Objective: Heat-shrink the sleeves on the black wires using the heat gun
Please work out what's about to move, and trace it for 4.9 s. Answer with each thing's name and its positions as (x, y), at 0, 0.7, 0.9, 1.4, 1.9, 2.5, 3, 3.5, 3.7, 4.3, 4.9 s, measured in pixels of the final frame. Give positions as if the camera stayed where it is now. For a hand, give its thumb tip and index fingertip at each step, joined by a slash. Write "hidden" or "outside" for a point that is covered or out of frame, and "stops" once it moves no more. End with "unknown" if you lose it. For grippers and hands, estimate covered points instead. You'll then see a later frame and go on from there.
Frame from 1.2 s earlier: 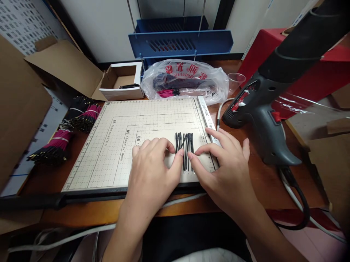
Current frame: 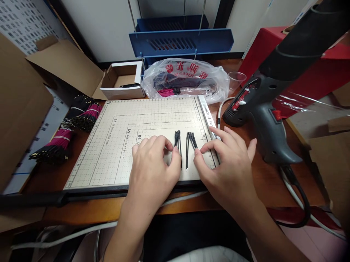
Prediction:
left hand: (172, 149)/(172, 155) (185, 152)/(179, 155) (185, 151)/(180, 156) (170, 150)/(170, 159) (183, 153)/(179, 154) (184, 151)/(180, 148) (181, 150)/(176, 153) (175, 149)/(174, 153) (177, 149)/(174, 152) (173, 149)/(172, 153) (182, 150)/(173, 150)
right hand: (198, 152)/(203, 156) (195, 153)/(200, 156) (194, 154)/(197, 155) (198, 153)/(200, 156) (193, 154)/(198, 156) (193, 153)/(197, 155) (194, 151)/(200, 155) (193, 155)/(195, 155) (193, 155)/(196, 155) (196, 153)/(201, 157) (194, 155)/(198, 155)

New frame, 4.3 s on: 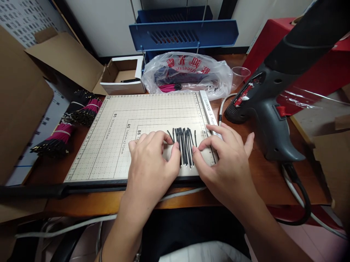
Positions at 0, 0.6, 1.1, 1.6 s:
left hand: (173, 144)/(171, 149) (181, 145)/(173, 146) (182, 145)/(173, 146) (173, 144)/(172, 147)
right hand: (196, 149)/(201, 153) (193, 151)/(197, 151) (193, 151)/(197, 149) (258, 130)/(288, 97)

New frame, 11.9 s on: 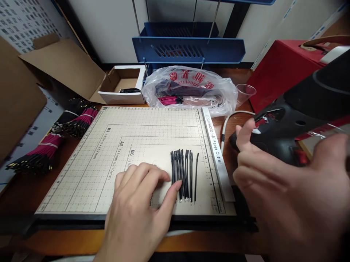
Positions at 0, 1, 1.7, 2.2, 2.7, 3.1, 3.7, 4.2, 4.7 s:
bunch of short black wires: (183, 175) (183, 171) (167, 159) (171, 171) (172, 168) (173, 171) stops
left hand: (174, 181)/(169, 186) (171, 179)/(166, 182) (155, 173)/(155, 162) (158, 179)/(166, 171) (165, 171)/(163, 169) (163, 180)/(163, 181) (163, 176)/(163, 179) (163, 166)/(164, 167) (164, 165)/(164, 169)

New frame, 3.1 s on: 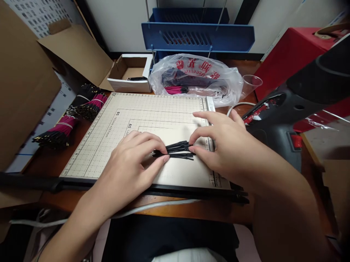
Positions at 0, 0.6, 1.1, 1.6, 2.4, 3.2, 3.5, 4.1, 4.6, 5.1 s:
left hand: (167, 155)/(166, 156) (166, 152)/(167, 155) (167, 144)/(168, 146) (168, 144)/(167, 148) (167, 146)/(167, 148) (164, 137)/(164, 141) (162, 137)/(161, 139) (167, 148)/(167, 151) (175, 158)/(177, 140) (159, 160)/(162, 152)
right hand: (195, 145)/(193, 150) (196, 142)/(193, 149) (195, 138)/(191, 140) (198, 139)/(195, 145) (199, 136)/(194, 143) (197, 131)/(191, 130) (197, 134)/(195, 134) (197, 138)/(196, 138) (202, 143)/(195, 144) (203, 145)/(196, 145)

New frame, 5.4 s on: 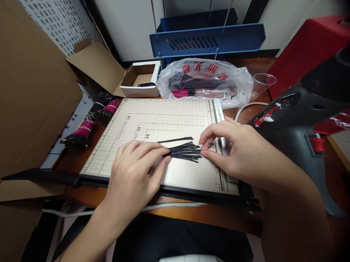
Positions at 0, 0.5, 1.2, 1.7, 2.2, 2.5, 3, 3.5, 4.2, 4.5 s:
left hand: (166, 158)/(169, 154) (162, 158)/(163, 154) (164, 156)/(164, 158) (163, 158)/(162, 161) (163, 154)/(164, 156) (165, 156)/(168, 154) (181, 173)/(183, 155) (174, 173)/(175, 154) (175, 173)/(179, 158) (169, 169)/(174, 152)
right hand: (208, 149)/(201, 149) (202, 149)/(203, 155) (206, 148)/(203, 150) (207, 151)/(201, 154) (208, 150)/(202, 152) (208, 147)/(204, 151) (206, 148)/(202, 152) (204, 144)/(199, 147) (203, 150)/(204, 157) (202, 148)/(202, 153)

